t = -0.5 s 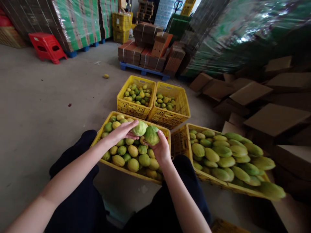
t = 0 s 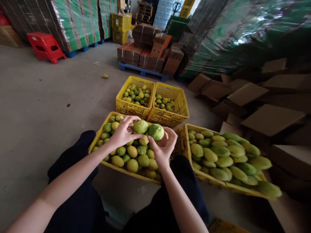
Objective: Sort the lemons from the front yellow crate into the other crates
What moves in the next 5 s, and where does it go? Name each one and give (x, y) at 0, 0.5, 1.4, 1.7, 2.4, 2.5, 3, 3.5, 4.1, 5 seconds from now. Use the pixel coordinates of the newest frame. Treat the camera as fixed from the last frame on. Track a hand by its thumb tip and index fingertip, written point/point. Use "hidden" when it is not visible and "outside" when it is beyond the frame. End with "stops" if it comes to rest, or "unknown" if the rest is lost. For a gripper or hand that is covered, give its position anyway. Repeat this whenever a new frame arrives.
bumpy light green lemon: (141, 127) (135, 128) (128, 129) (130, 129) (127, 130) (128, 131) (126, 128) (125, 128) (130, 133) (133, 128)
bumpy dark green lemon: (156, 132) (159, 135) (144, 141) (143, 142) (145, 140) (145, 142) (146, 143) (146, 142) (147, 145) (146, 137)
left hand: (144, 136)/(141, 121) (132, 118)/(141, 123) (128, 121)/(131, 124) (126, 122)/(129, 122) (123, 123)/(126, 121) (123, 123)/(128, 121) (123, 123)/(130, 121) (124, 121)/(127, 118) (131, 123)/(133, 124) (132, 122)/(135, 120)
right hand: (149, 136)/(164, 129) (171, 129)/(158, 129) (147, 130)/(142, 132) (147, 134)/(143, 135) (149, 134)/(146, 133) (148, 135)/(145, 134) (151, 135)/(146, 135) (151, 132)/(146, 134) (152, 131)/(147, 135) (151, 130)/(146, 128)

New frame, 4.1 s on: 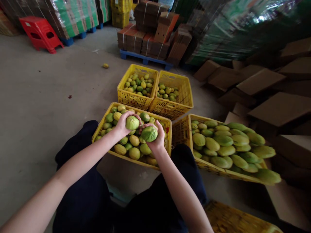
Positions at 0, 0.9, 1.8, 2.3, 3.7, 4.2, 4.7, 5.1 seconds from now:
bumpy light green lemon: (132, 122) (135, 117) (136, 114) (135, 116) hidden hidden hidden hidden
bumpy dark green lemon: (149, 133) (148, 126) (153, 121) (151, 123) (155, 129) hidden hidden hidden
left hand: (133, 113)/(135, 113) (134, 111)/(137, 109) (140, 123)/(139, 107) (140, 125)/(140, 108) (125, 140)/(121, 137) (113, 136)/(114, 132) (115, 131)/(115, 127) (112, 128)/(112, 123)
right hand: (154, 120)/(149, 124) (153, 119)/(148, 118) (144, 126)/(156, 113) (142, 128)/(156, 112) (158, 121)/(154, 123) unknown

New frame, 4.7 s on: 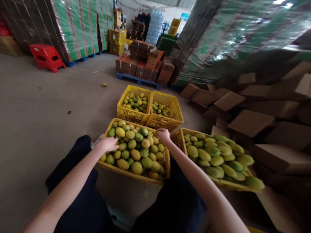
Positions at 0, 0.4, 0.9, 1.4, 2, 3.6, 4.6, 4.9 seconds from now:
ridged yellow lemon: (120, 132) (120, 132) (124, 130) (168, 134) (173, 135) (150, 145) (149, 140) (152, 141)
large yellow-green lemon: hidden hidden hidden hidden hidden (139, 140) (135, 134) (131, 132)
left hand: (118, 146)/(117, 142) (115, 143)/(115, 138) (111, 140)/(109, 138) unknown
right hand: (155, 132)/(155, 131) (122, 133)/(120, 129) (122, 134)/(123, 127) (172, 132)/(168, 131) (181, 134)/(173, 131) (156, 137)/(149, 139) (151, 134)/(148, 135) (154, 134)/(150, 135)

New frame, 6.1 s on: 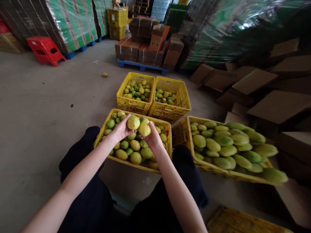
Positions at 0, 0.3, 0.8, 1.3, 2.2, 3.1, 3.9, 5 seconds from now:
ridged yellow lemon: (145, 127) (149, 122) (151, 121) (151, 126) (150, 130) (150, 136) (149, 131) (136, 88)
large yellow-green lemon: (133, 122) (133, 118) (137, 118) (128, 119) (128, 122) (130, 129) (132, 126) (116, 117)
left hand: (130, 115)/(137, 118) (137, 117)/(132, 111) (140, 127)/(138, 111) (125, 110)/(133, 112) (125, 112)/(130, 112) (129, 116)/(135, 118) (129, 118)/(136, 114) (113, 113)/(118, 107)
right hand: (147, 119)/(143, 123) (143, 125)/(151, 118) (145, 127)/(156, 118) (155, 121)/(152, 122) (153, 121)/(150, 122) (153, 123)/(147, 127) (155, 123)/(150, 119) (126, 130)/(129, 127)

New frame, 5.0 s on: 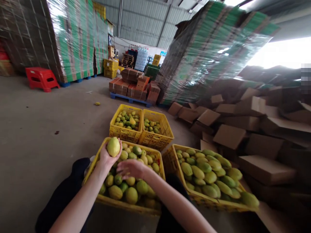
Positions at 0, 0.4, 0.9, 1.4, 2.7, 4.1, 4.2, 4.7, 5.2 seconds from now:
large yellow-green lemon: (113, 147) (117, 162) (122, 190) (143, 159) hidden hidden hidden hidden hidden
small smooth yellow-green lemon: hidden hidden hidden hidden hidden (149, 156) (153, 155) (155, 160) (143, 160)
round green lemon: hidden hidden hidden hidden hidden (128, 167) (128, 168) (129, 149) (130, 161)
left hand: (110, 142)/(115, 137) (119, 156)/(122, 153) (126, 181)/(129, 184) (146, 144)/(150, 144) (103, 165)/(106, 156) (127, 173)/(132, 166) (129, 172)/(133, 164) (126, 140)/(133, 143) (129, 150)/(130, 154)
right hand: (124, 161)/(127, 157) (142, 157)/(142, 157) (155, 157)/(157, 155) (156, 154)/(158, 154) (159, 153)/(160, 151) (151, 149)/(150, 149) (155, 149)/(152, 148) (157, 151)/(157, 151) (145, 151)/(143, 150)

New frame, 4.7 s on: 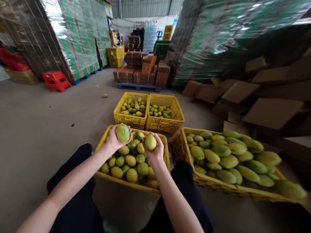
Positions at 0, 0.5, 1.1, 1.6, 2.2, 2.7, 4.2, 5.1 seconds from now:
small smooth yellow-green lemon: (151, 142) (137, 143) (138, 140) (139, 136) (143, 140) (143, 145) (143, 132) (115, 129)
round green lemon: (123, 133) (125, 144) (126, 140) (127, 138) (126, 140) (125, 145) (127, 141) (130, 147)
left hand: (120, 125)/(127, 127) (123, 134)/(125, 138) (121, 131)/(123, 129) (124, 131)/(129, 129) (126, 130)/(131, 130) (130, 134)/(135, 138) (125, 131)/(133, 125) (110, 119)/(117, 122)
right hand: (153, 133)/(153, 133) (139, 134)/(136, 133) (141, 131)/(135, 128) (143, 128)/(139, 130) (145, 129)/(144, 131) (145, 133)/(144, 138) (144, 130)/(143, 124) (123, 151)/(128, 137)

